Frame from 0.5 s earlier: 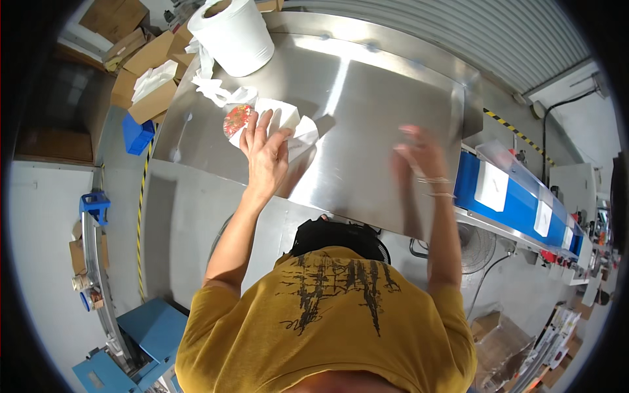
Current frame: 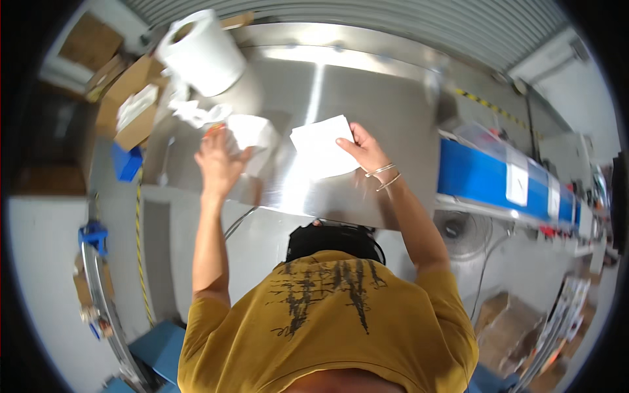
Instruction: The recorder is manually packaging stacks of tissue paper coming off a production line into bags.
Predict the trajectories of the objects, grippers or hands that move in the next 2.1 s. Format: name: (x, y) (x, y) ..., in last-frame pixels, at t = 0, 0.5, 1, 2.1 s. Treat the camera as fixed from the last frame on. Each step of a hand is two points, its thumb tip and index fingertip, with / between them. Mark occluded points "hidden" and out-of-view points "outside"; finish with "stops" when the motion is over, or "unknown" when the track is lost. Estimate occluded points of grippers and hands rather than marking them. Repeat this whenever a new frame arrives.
white folded tissue stack: (322, 147) (478, 171) (512, 183) (512, 183)
loose white tissue pile: (252, 138) (375, 178) (389, 173) (379, 167)
left hand: (250, 151)/(223, 129) (361, 182)/(353, 156) (378, 186)/(391, 170) (368, 180)/(376, 167)
right hand: (338, 144)/(337, 138) (485, 167)/(492, 166) (415, 178)/(418, 158) (418, 174)/(422, 153)

